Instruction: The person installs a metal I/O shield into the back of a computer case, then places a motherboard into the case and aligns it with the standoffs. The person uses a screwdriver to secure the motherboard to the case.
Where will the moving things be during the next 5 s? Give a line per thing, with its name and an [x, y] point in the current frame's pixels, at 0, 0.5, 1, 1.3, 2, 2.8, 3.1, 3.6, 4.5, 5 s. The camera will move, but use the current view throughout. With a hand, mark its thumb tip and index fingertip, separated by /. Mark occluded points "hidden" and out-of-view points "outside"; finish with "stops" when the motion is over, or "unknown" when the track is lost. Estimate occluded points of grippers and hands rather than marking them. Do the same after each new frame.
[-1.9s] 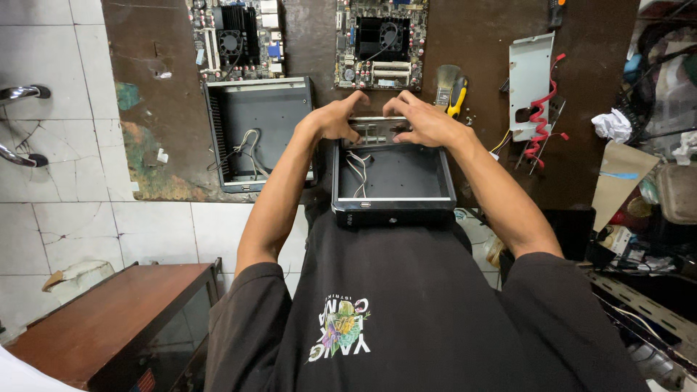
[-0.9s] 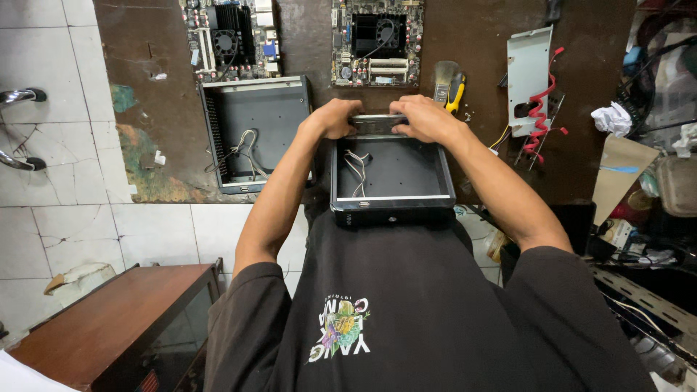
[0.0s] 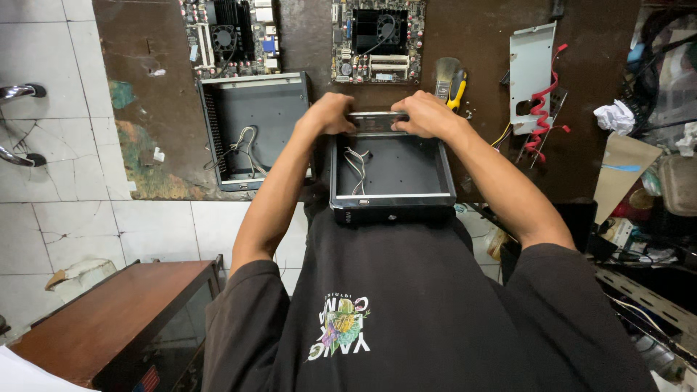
metal I/O shield: [376, 123] [372, 124] [370, 124] [367, 124] [370, 124] [370, 122] [370, 123] [368, 122] [381, 122] [391, 122]
left hand: [352, 130]/[355, 112] [342, 123]/[348, 113] [342, 123]/[347, 113] [345, 124]/[348, 114] [344, 123]/[350, 112] [348, 126]/[351, 116] [346, 123]/[351, 110] [326, 108]/[339, 98] [345, 122]/[346, 113] [381, 120]/[378, 111]
right hand: [396, 127]/[398, 122] [393, 128]/[391, 115] [397, 130]/[394, 120] [387, 131]/[388, 119] [390, 127]/[390, 115] [388, 126]/[392, 126] [387, 127]/[391, 127] [387, 128]/[391, 128] [404, 118]/[402, 110] [417, 117]/[414, 112]

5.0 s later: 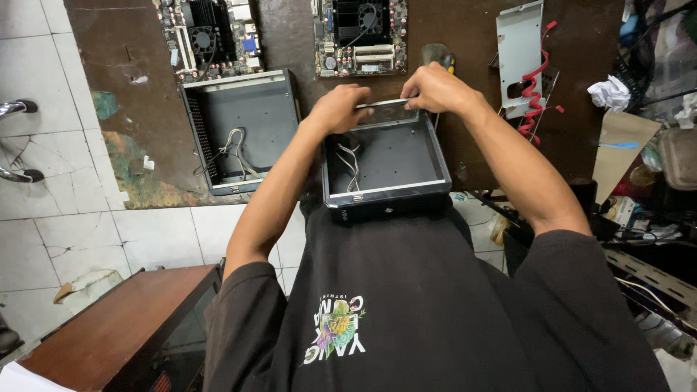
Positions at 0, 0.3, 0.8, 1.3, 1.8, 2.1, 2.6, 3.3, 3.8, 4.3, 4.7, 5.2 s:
left hand: [371, 112]/[367, 103] [383, 106]/[380, 102] [381, 106]/[380, 98] [383, 109]/[380, 100] [380, 116]/[382, 98] [380, 118]/[378, 107] [395, 104]/[387, 101] [391, 112]/[387, 98] [388, 109]/[387, 92] [389, 108]/[384, 92] [386, 107]/[385, 98] [388, 110]/[388, 99]
right hand: [407, 106]/[404, 102] [406, 107]/[404, 102] [410, 103]/[411, 106] [414, 102]/[416, 107] [403, 113]/[404, 102] [403, 113]/[403, 104] [404, 116]/[411, 105] [402, 119]/[401, 105] [402, 113]/[403, 105] stops

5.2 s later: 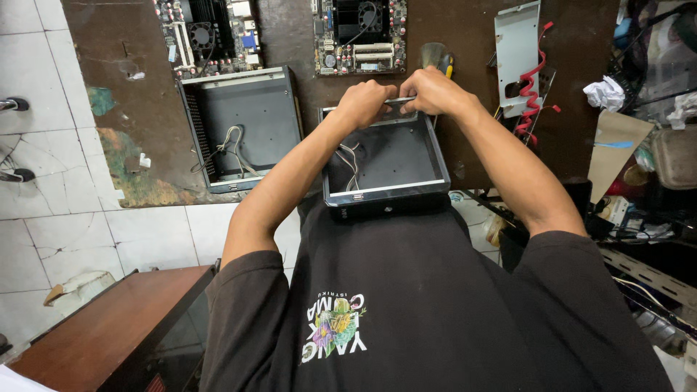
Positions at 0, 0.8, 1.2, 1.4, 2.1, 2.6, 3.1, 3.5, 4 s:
right hand: [401, 113]/[408, 107] [404, 113]/[401, 105] [404, 114]/[404, 105] [411, 105]/[403, 100] [413, 98]/[410, 98] [404, 101]/[403, 101] [405, 103]/[402, 98] stops

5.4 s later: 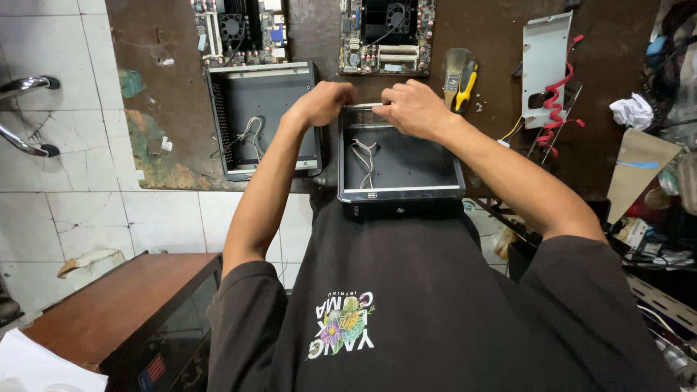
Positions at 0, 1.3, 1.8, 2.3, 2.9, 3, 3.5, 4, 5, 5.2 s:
metal I/O shield: [369, 118] [367, 119] [361, 124] [357, 124] [363, 121] [374, 119] [397, 116] [399, 115] [389, 116] [390, 116]
left hand: [345, 99]/[357, 103] [346, 100]/[353, 101] [344, 96]/[350, 94] [343, 99]/[355, 94] [349, 104]/[354, 99] [355, 114]/[359, 105] [383, 115]/[378, 108] [384, 109]/[383, 104] [344, 107]/[344, 104] [346, 113]/[342, 104]
right hand: [381, 112]/[385, 114] [378, 110]/[358, 113] [366, 117]/[350, 111] [358, 116]/[352, 112] [370, 118]/[358, 108] [385, 109]/[370, 97] [423, 110]/[420, 102] [425, 114]/[423, 104] [423, 111]/[418, 103] [421, 113]/[417, 104]

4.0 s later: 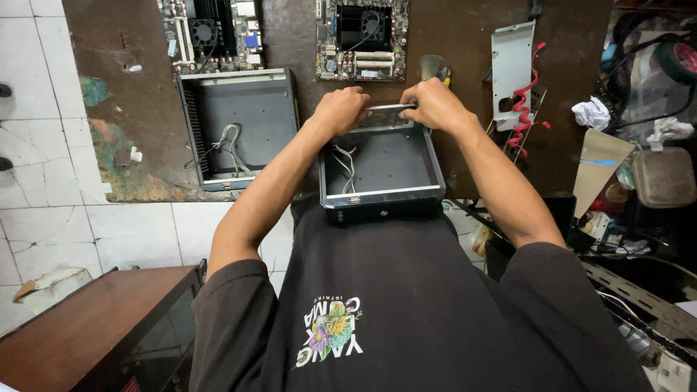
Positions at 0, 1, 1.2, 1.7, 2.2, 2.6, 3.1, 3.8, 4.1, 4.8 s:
left hand: [365, 112]/[364, 108] [325, 112]/[325, 108] [327, 117]/[323, 108] [331, 117]/[331, 109] [330, 121]/[336, 112] [328, 122]/[327, 112] [323, 120]/[327, 114] [332, 111]/[335, 113] [336, 118]/[339, 115] [328, 119]/[331, 114]
right hand: [405, 117]/[403, 108] [404, 114]/[399, 107] [402, 116]/[397, 108] [399, 115]/[398, 110] [395, 119]/[394, 113] [396, 118]/[394, 114] [396, 120]/[391, 113] [393, 123]/[395, 118] [391, 131]/[388, 115] [408, 121]/[407, 109]

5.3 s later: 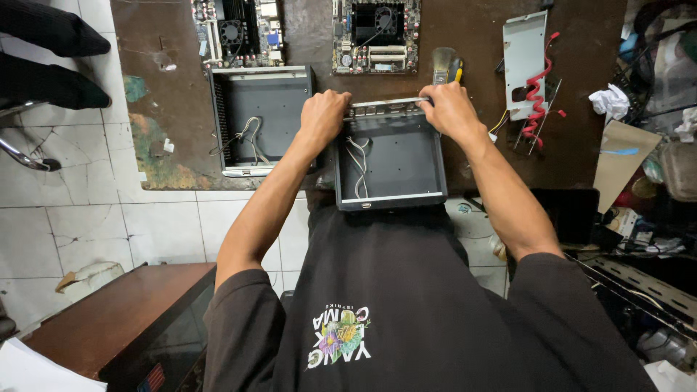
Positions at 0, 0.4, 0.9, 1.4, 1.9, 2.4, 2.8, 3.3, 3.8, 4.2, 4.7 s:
black open computer case: [389, 158] [389, 156] [388, 150] [384, 137] [383, 133] stops
metal I/O shield: [381, 110] [385, 109] [386, 102] [382, 89] [379, 83] [379, 83] [379, 83] [379, 83] hidden hidden hidden
motherboard with black heatsink and fan: [376, 25] [376, 25] [376, 25] [376, 25] [376, 25] [376, 25] [377, 20] outside [390, 65] [381, 110] [384, 118]
left hand: [334, 106]/[344, 104] [340, 107]/[349, 103] [344, 100]/[350, 97] [345, 98]/[347, 88] [356, 97]/[359, 81] [357, 92]/[358, 70] [357, 91]/[358, 69] [357, 90]/[358, 74] [328, 81]/[331, 60] [345, 90]/[347, 81] [334, 113]/[342, 109]
right hand: [423, 103]/[420, 98] [427, 106]/[426, 101] [427, 100]/[426, 96] [420, 92]/[421, 83] [407, 86]/[417, 68] [374, 42]/outside [376, 38]/outside [395, 8]/outside [391, 90]/[378, 41] [389, 130]/[369, 97] [400, 132]/[373, 119]

